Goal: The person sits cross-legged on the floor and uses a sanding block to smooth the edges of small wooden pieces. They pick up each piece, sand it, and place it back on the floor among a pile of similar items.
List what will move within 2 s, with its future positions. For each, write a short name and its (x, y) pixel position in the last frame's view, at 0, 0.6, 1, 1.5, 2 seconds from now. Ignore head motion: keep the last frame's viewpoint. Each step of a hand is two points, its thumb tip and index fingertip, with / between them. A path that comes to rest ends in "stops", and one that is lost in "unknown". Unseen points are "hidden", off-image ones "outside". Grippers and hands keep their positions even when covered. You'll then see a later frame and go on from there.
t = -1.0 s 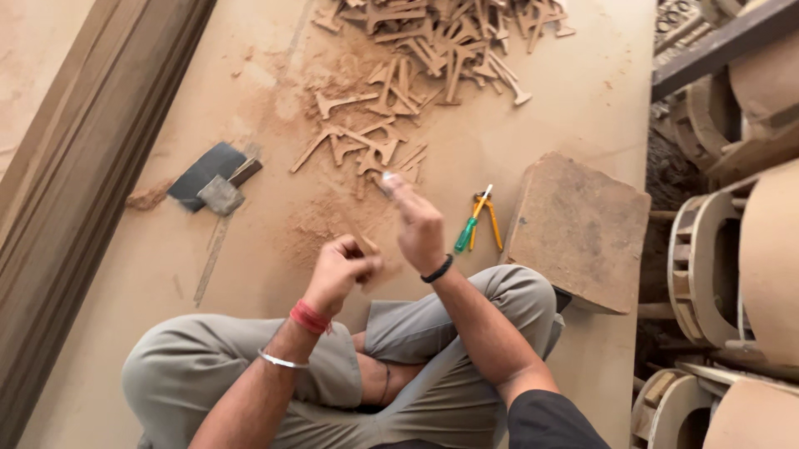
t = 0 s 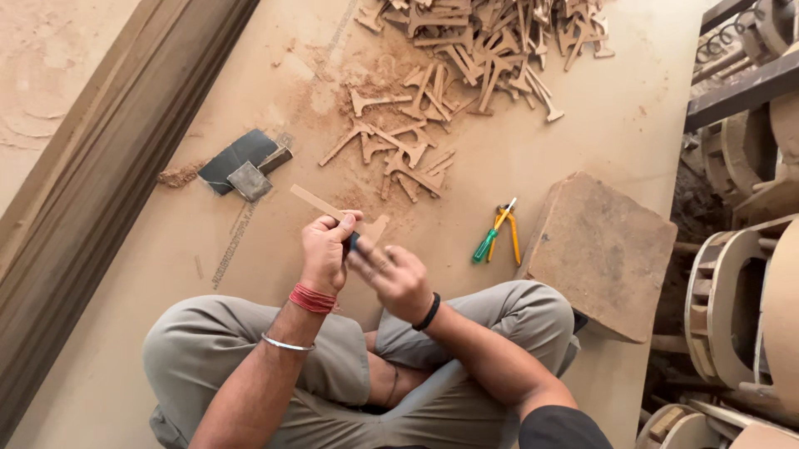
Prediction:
small blue sanding block: (353, 244) (395, 225) (358, 236) (365, 228) (382, 212)
right hand: (381, 250)/(357, 240) (398, 229)/(391, 205) (377, 254)/(358, 243) (373, 253)/(365, 233) (397, 240)/(381, 217)

